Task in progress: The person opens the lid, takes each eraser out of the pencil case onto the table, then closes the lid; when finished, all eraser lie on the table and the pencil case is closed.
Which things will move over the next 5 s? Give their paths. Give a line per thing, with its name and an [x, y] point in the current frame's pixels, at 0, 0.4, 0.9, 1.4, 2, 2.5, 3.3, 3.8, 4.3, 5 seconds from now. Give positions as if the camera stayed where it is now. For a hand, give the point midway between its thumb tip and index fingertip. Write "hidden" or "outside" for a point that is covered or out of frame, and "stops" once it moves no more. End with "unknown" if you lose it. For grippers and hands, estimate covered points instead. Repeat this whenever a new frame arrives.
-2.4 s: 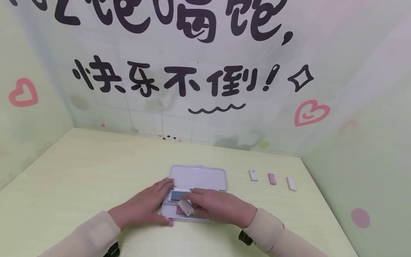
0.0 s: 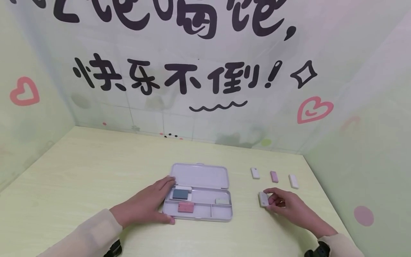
coral pink eraser: [186, 207] [186, 207] [186, 207] [186, 207] [186, 207] [186, 207] [184, 205] [186, 198] [199, 201] [252, 199]
right hand: [266, 202] [266, 204] [266, 198] [229, 198] [193, 207] [184, 210] [183, 207] [188, 201] [201, 203] [253, 202]

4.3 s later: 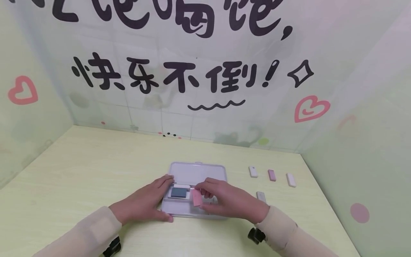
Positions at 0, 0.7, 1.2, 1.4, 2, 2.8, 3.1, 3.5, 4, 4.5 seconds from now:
coral pink eraser: [196, 198] [250, 197] [278, 198] [283, 201] stops
right hand: [199, 201] [251, 199] [280, 202] [285, 204] [286, 206] [274, 191] [240, 193] [220, 199] [218, 200] [217, 198]

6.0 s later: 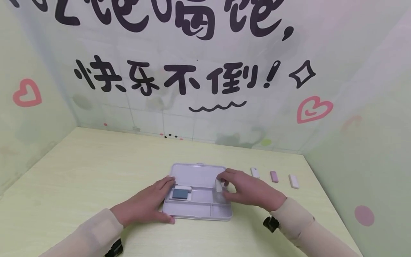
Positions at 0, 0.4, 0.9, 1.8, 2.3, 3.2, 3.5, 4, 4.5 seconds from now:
pale green eraser: [219, 186] [222, 181] [240, 188] [308, 203] [306, 209] stops
right hand: [222, 190] [225, 185] [243, 192] [312, 208] [311, 213] [309, 207] [282, 197] [224, 195] [189, 192]

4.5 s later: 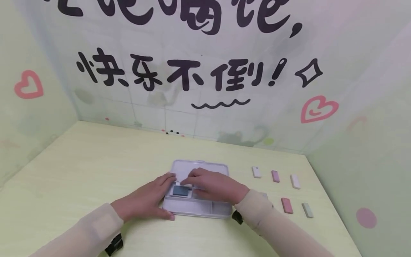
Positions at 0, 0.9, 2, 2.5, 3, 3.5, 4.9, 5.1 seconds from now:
dark blue eraser: [180, 191] [180, 191] [183, 178] [186, 175] [206, 185] [240, 208] [269, 235] [269, 235]
right hand: [190, 190] [181, 189] [184, 180] [188, 177] [208, 189] [241, 211] [272, 239] [272, 239]

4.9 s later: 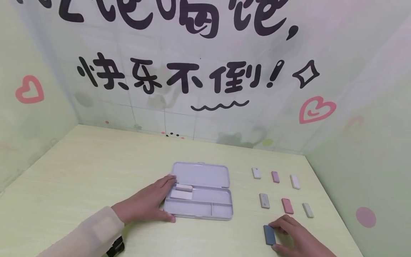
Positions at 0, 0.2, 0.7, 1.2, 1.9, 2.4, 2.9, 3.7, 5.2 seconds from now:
thick white eraser: [184, 188] [184, 188] [184, 188] [184, 188] [184, 188] [183, 188] [184, 187] [189, 179] [251, 209]
right hand: [272, 239] [272, 239] [261, 225] [225, 203] [187, 188] [183, 189] [185, 187] [190, 181] [253, 212]

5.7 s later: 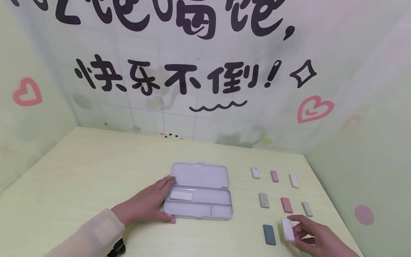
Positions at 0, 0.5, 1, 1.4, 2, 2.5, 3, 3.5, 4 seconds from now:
thick white eraser: [288, 229] [297, 239] [298, 240] [297, 239] hidden hidden hidden hidden hidden
right hand: [291, 233] [302, 242] [302, 242] [292, 223] [230, 195] [187, 193] [181, 195] [182, 194] [182, 191]

